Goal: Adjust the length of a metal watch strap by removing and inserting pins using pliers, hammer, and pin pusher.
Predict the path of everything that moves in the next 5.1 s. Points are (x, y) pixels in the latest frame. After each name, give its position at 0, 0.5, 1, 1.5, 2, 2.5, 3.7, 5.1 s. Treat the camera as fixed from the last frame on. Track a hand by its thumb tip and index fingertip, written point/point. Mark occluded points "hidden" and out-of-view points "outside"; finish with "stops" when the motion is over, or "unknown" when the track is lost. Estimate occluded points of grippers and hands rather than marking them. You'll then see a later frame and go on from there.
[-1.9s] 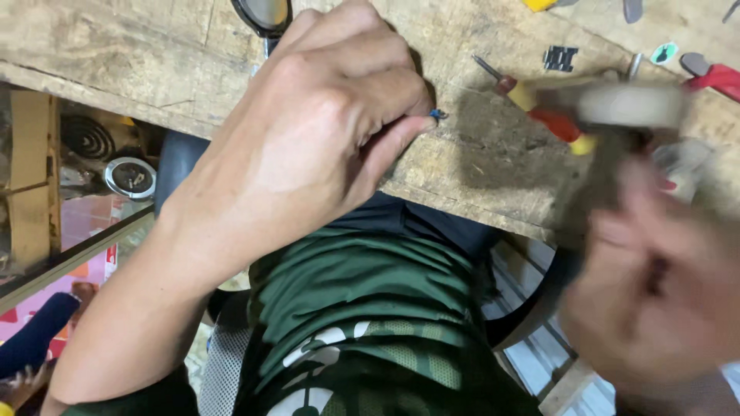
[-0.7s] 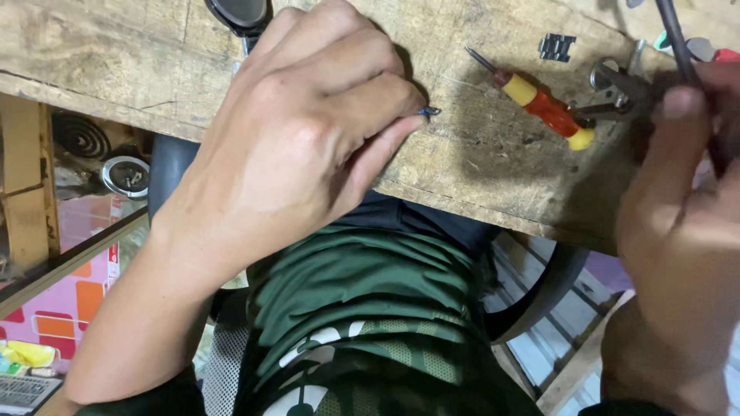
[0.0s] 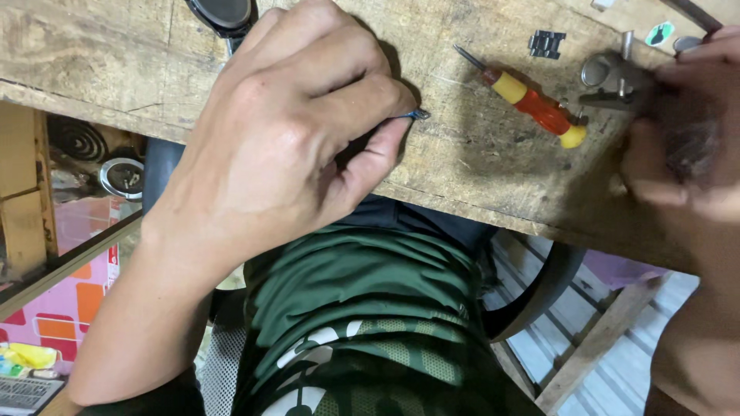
metal-strap wristwatch: (414, 114) (413, 116) (405, 118) (409, 117) (410, 118) (412, 115) (429, 110) (420, 116)
red-handled needle-nose pliers: (638, 90) (532, 180) (485, 154) (480, 150) (476, 149) (471, 155) (507, 139) (465, 150)
left hand: (411, 106)/(398, 116) (412, 110)/(385, 125) (399, 106)/(376, 130) (406, 108)/(380, 126) (407, 107)/(375, 132) (405, 114)/(380, 128) (422, 105)/(403, 122) (413, 112)/(388, 126)
right hand: (647, 121)/(669, 66) (526, 211)/(567, 154) (476, 171)/(500, 126) (468, 163)/(497, 147) (460, 166)/(506, 163) (459, 166)/(492, 172) (498, 150)/(529, 150) (462, 167)/(492, 183)

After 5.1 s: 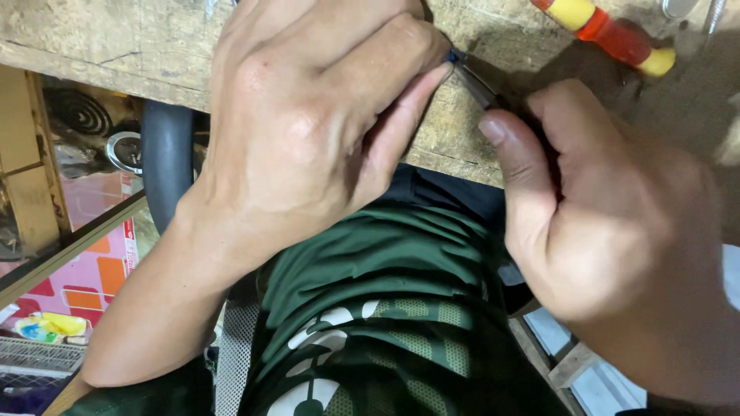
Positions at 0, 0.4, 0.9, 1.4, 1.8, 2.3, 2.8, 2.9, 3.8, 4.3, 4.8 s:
metal-strap wristwatch: (452, 57) (447, 63) (457, 65) (462, 67) (455, 67) (455, 64) (455, 74) (460, 73) (455, 72) (461, 72) (448, 75)
red-handled needle-nose pliers: (499, 106) (506, 109) (536, 113) (533, 98) (537, 79) (532, 79) (520, 87) (522, 88) (707, 16) outside outside
left hand: (444, 50)/(410, 73) (447, 55)/(434, 59) (461, 66)/(439, 71) (456, 54)/(441, 62) (447, 39)/(438, 54) (434, 44)/(436, 62) (449, 57)/(434, 77) (454, 59)/(438, 77) (456, 69)/(442, 75) (455, 72)/(454, 66) (451, 73)/(431, 82)
right hand: (494, 128)/(529, 147) (489, 128)/(536, 131) (520, 120)/(559, 128) (489, 111)/(562, 109) (493, 100)/(566, 69) (493, 104)/(565, 79) (482, 113)/(574, 110) (483, 110)/(573, 109) unknown

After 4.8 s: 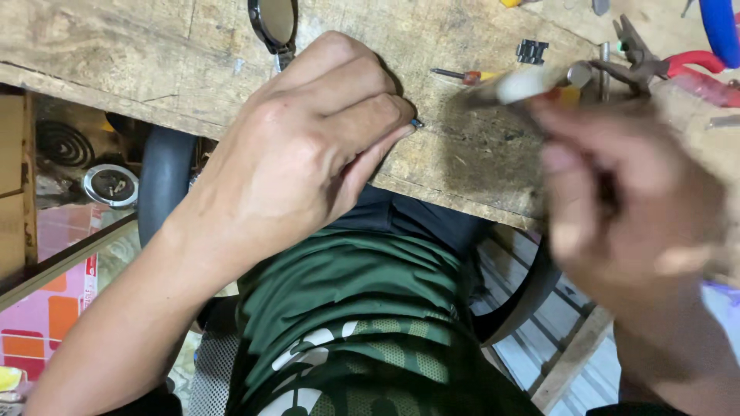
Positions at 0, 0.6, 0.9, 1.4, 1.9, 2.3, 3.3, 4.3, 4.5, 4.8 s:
metal-strap wristwatch: (415, 122) (409, 124) (412, 124) (411, 112) (411, 120) (415, 113) (473, 128) (553, 211) (548, 221) (544, 226)
small hammer with white tip: (523, 104) (574, 186) (469, 133) (628, 157) (467, 136) (616, 151) (572, 71) outside outside outside
left hand: (417, 121)/(404, 127) (416, 125)/(401, 130) (418, 121)/(402, 126) (418, 119)/(397, 127) (413, 117)/(396, 130) (415, 116)/(389, 130) (491, 149)/(503, 76) (620, 254)/(621, 210) (609, 273)/(615, 225) (594, 277)/(589, 233)
right hand: (615, 118)/(600, 84) (584, 217)/(603, 201) (567, 206)/(528, 178) (577, 223)/(586, 209) (511, 170)/(508, 156) (576, 175)/(582, 175) (497, 158)/(501, 138) (587, 222)/(607, 212) (583, 239)/(608, 220) (574, 244)/(597, 236)

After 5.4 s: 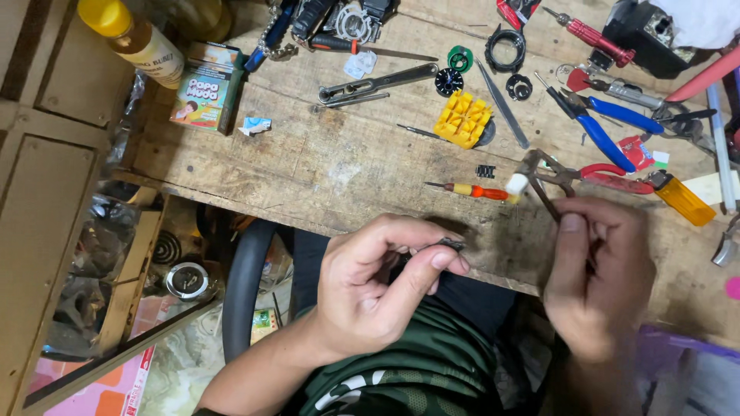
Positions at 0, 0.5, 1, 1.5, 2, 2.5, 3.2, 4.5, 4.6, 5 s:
metal-strap wristwatch: (446, 244) (442, 245) (441, 262) (444, 275) (446, 291) (442, 308) (431, 307) (471, 283) (468, 284) (464, 283)
small hammer with white tip: (541, 196) (539, 231) stops
red-handled needle-nose pliers: (575, 177) (575, 177) (582, 180) (550, 298) (500, 305) (479, 310) (467, 312) (509, 297) stops
left hand: (444, 254)/(445, 241) (433, 255)/(434, 245) (429, 272)/(434, 257) (433, 287)/(439, 270) (436, 296)/(437, 280) (439, 310)/(440, 295) (425, 310)/(431, 293) (463, 286)/(460, 271) stops
right hand: (586, 220)/(582, 208) (573, 220)/(575, 201) (585, 198)/(582, 173) (559, 299)/(539, 252) (484, 320)/(494, 276) (472, 347)/(476, 304) (460, 345)/(457, 306) (490, 324)/(504, 284) (497, 320)/(496, 295) (510, 301)/(495, 300)

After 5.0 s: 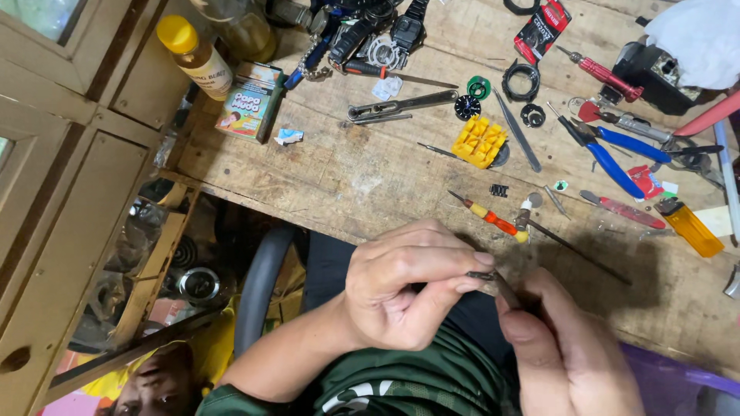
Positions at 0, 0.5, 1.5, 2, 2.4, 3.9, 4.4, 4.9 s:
metal-strap wristwatch: (479, 275) (473, 246) (471, 258) (466, 253) (466, 243) (464, 240) (465, 243) (458, 248)
red-handled needle-nose pliers: (515, 303) (533, 288) (522, 282) (504, 278) (525, 266) (525, 261) (519, 260) (509, 263)
left hand: (474, 277)/(477, 259) (466, 260)/(472, 246) (465, 268)/(464, 253) (457, 267)/(469, 253) (458, 255)/(454, 245) (453, 253)/(452, 243) stops
right hand: (520, 305)/(505, 307) (534, 291)/(547, 257) (517, 286)/(521, 311) (528, 289)/(491, 305) (504, 278)/(536, 244) (490, 281)/(534, 234) (497, 275)/(522, 249) (505, 273)/(495, 274)

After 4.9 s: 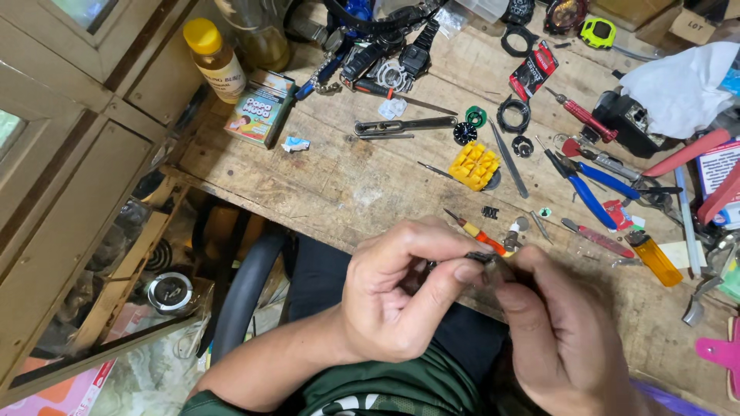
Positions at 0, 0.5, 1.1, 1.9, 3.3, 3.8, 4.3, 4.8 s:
metal-strap wristwatch: (478, 257) (483, 247) (484, 246) (489, 257) (478, 239) (496, 259) (504, 277) (493, 273)
red-handled needle-nose pliers: (512, 277) (520, 272) (534, 268) (530, 270) (503, 255) (537, 270) (537, 282) (515, 277)
left hand: (469, 263)/(473, 250) (476, 262)/(479, 250) (472, 258)/(470, 249) (479, 270)/(481, 262) (475, 252)/(487, 239) (494, 269)/(493, 305) (503, 285)/(504, 322) (485, 287)/(507, 280)
right hand: (510, 286)/(497, 288) (510, 278)/(509, 299) (499, 282)/(543, 249) (504, 292)/(531, 256) (508, 263)/(501, 297) (513, 274)/(538, 237) (528, 313)/(524, 262) (515, 276)/(528, 252)

